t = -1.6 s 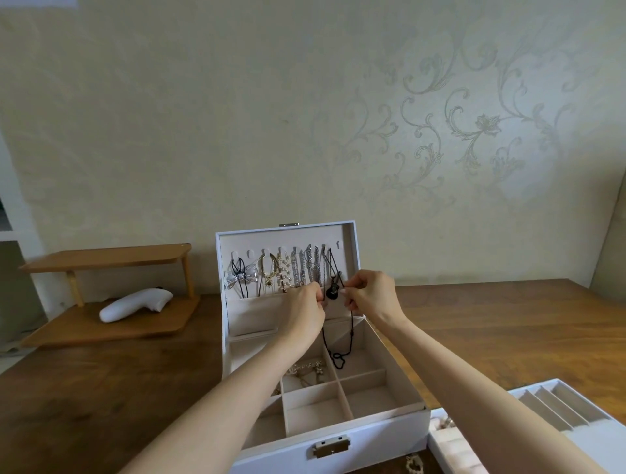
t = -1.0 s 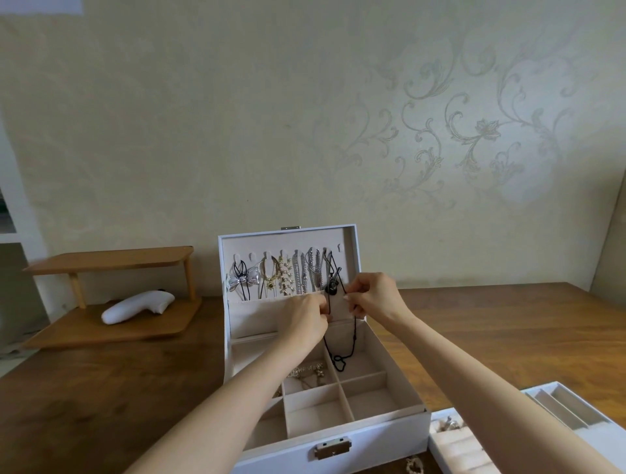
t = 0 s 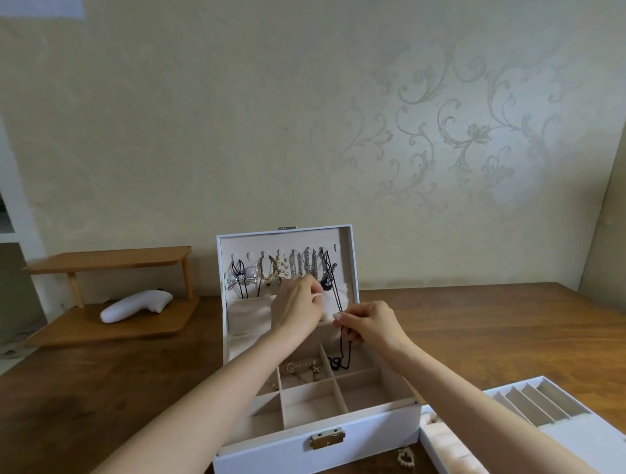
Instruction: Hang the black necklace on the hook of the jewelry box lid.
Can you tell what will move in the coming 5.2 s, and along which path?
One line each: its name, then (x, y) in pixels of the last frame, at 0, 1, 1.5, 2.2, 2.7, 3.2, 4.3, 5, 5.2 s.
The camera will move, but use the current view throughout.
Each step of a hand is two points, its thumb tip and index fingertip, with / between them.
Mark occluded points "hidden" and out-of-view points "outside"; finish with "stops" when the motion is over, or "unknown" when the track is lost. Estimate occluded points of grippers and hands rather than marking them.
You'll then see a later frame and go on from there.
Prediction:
black cord necklace with pendant: (338, 308) (343, 305) (327, 261) (331, 317) (330, 316) (331, 313) (322, 305) (324, 312) (330, 308)
left hand: (315, 290)/(321, 291) (312, 287)/(316, 289) (304, 308)/(313, 311) (316, 300)/(316, 302) (315, 289)/(314, 286) (321, 292)/(316, 285) (315, 265)/(319, 272) (323, 279)/(327, 281) (324, 278)/(335, 275)
right hand: (335, 316)/(334, 327) (339, 312)/(340, 320) (329, 213)/(326, 220) (341, 335)/(352, 343) (347, 357)/(352, 360) (333, 343)/(347, 350) (341, 349)/(339, 351) (326, 323)/(331, 328) (331, 290)/(334, 300)

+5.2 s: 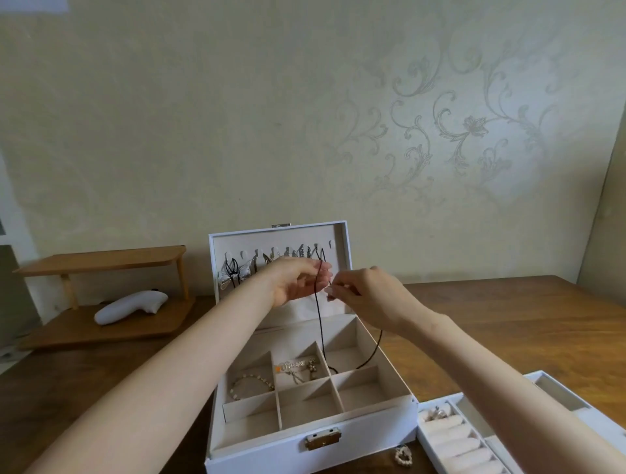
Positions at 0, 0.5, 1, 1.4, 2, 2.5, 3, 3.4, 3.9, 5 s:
black cord necklace with pendant: (325, 305) (334, 295) (330, 287) (335, 284) (332, 286) (329, 292) (328, 292) (329, 294) (326, 290) (330, 271)
left hand: (319, 275)/(330, 272) (330, 276)/(338, 262) (308, 261)/(311, 260) (311, 263)/(306, 252) (301, 266)/(306, 263) (315, 275)/(322, 257) (326, 244)/(306, 221) (325, 239)/(305, 219) (325, 239)/(305, 219) (311, 307)/(313, 308)
right hand: (326, 287)/(329, 297) (309, 258)/(331, 270) (326, 254)/(330, 260) (328, 242)/(328, 253) (318, 256)/(320, 254) (342, 292)/(338, 299) (336, 314)/(342, 320) (350, 329)/(350, 331) (361, 353)/(352, 351) (328, 242)/(332, 244)

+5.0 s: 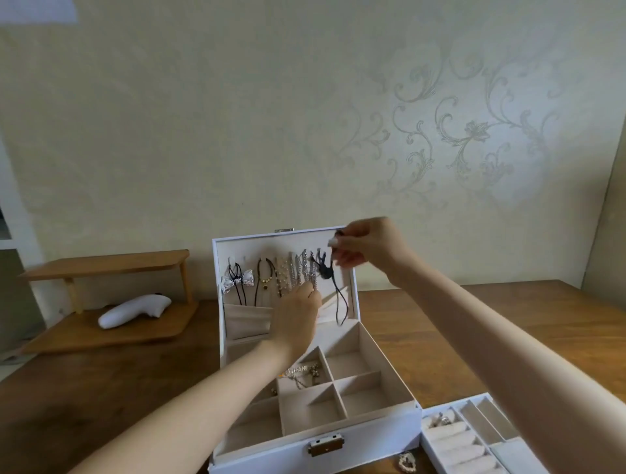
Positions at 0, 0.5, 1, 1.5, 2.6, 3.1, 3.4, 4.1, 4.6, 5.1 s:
black cord necklace with pendant: (333, 277) (322, 275) (323, 305) (325, 299) (317, 318) (316, 319) (319, 323) (317, 307) (330, 312) (337, 320)
left hand: (313, 312)/(315, 313) (305, 319)/(311, 320) (323, 284)/(317, 299) (321, 260)/(318, 265) (326, 274)/(311, 285) (311, 288)/(313, 298) (317, 278)/(320, 292) (317, 276)/(322, 283) (330, 293)/(327, 304) (339, 288)/(341, 280)
right hand: (330, 247)/(334, 249) (324, 248)/(323, 259) (334, 359)/(342, 364) (324, 340)/(338, 349) (317, 301)/(320, 290) (313, 302)/(317, 314) (324, 303)/(325, 312) (315, 237)/(314, 239) (319, 249)/(318, 253) (343, 260)/(333, 255)

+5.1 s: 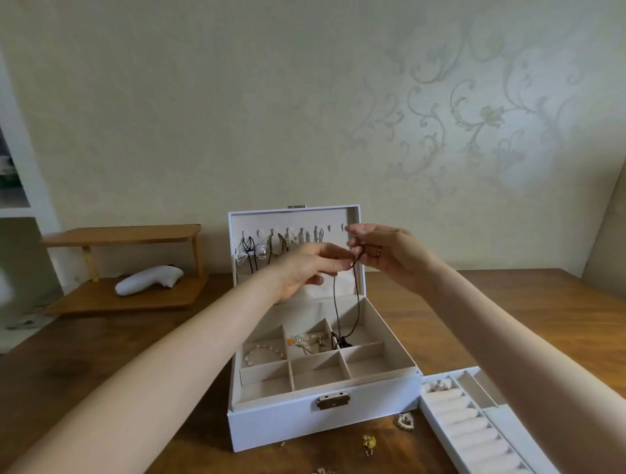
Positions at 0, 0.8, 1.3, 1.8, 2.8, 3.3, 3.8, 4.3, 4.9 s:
black cord necklace with pendant: (347, 293) (339, 288) (325, 282) (320, 257) (311, 270) (315, 272) (307, 265) (310, 267) (329, 244)
left hand: (350, 263)/(352, 256) (345, 264)/(352, 284) (319, 242)/(320, 240) (316, 213)/(316, 208) (314, 217)/(316, 217) (314, 246)/(320, 246) (309, 225)/(311, 222) (304, 229)/(307, 222) (329, 205)/(337, 201)
right hand: (355, 237)/(346, 232) (347, 240)/(344, 229) (360, 267)/(357, 254) (370, 293)/(377, 285) (338, 253)/(342, 269) (320, 255)/(317, 256) (324, 321)/(318, 322) (333, 325)/(335, 343) (358, 259)/(346, 251)

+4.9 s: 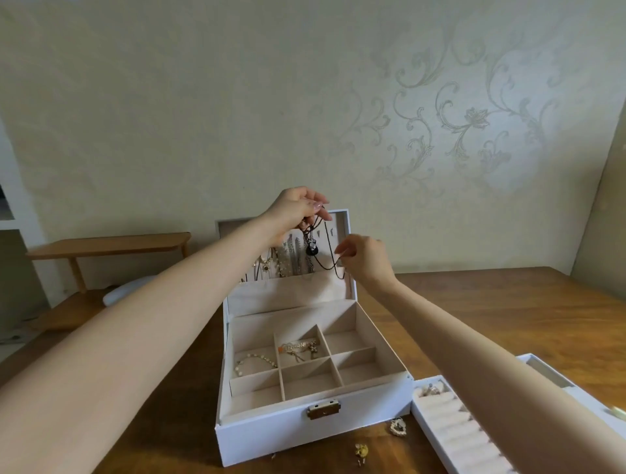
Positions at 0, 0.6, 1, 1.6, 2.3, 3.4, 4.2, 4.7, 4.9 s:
black cord necklace with pendant: (319, 248) (316, 237) (314, 248) (322, 254) (324, 250) (325, 255) stops
left hand: (317, 209)/(325, 204) (319, 199)/(325, 196) (320, 217)/(331, 220) (320, 231)/(328, 226) (309, 225)/(307, 230) (309, 239)/(308, 242) (312, 239)/(310, 243) (313, 263)/(311, 254) (304, 268)/(308, 256)
right hand: (348, 262)/(336, 255) (332, 264)/(325, 266) (335, 255)/(328, 256) (328, 239)/(324, 228) (329, 232)/(328, 232) (336, 244)/(329, 246) (322, 232)/(322, 217) (320, 231)/(324, 210) (337, 232)/(347, 224)

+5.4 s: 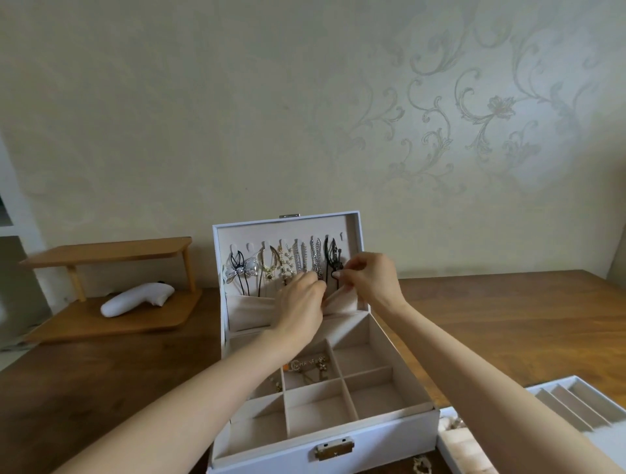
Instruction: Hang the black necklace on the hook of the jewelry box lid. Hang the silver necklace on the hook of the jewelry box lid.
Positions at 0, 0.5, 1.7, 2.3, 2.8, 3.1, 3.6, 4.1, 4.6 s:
silver necklace with sparkling ornaments: hidden hidden hidden outside outside outside (403, 461) (417, 462) (405, 462)
left hand: (312, 294)/(320, 290) (320, 277)/(320, 272) (314, 276)/(325, 264) outside outside outside outside outside/(387, 445) (378, 449)/(382, 463)
right hand: (333, 276)/(341, 278) (353, 280)/(336, 273) (355, 283)/(342, 266) outside outside outside (417, 456)/(406, 422) (432, 455)/(418, 427) (418, 451)/(407, 435)

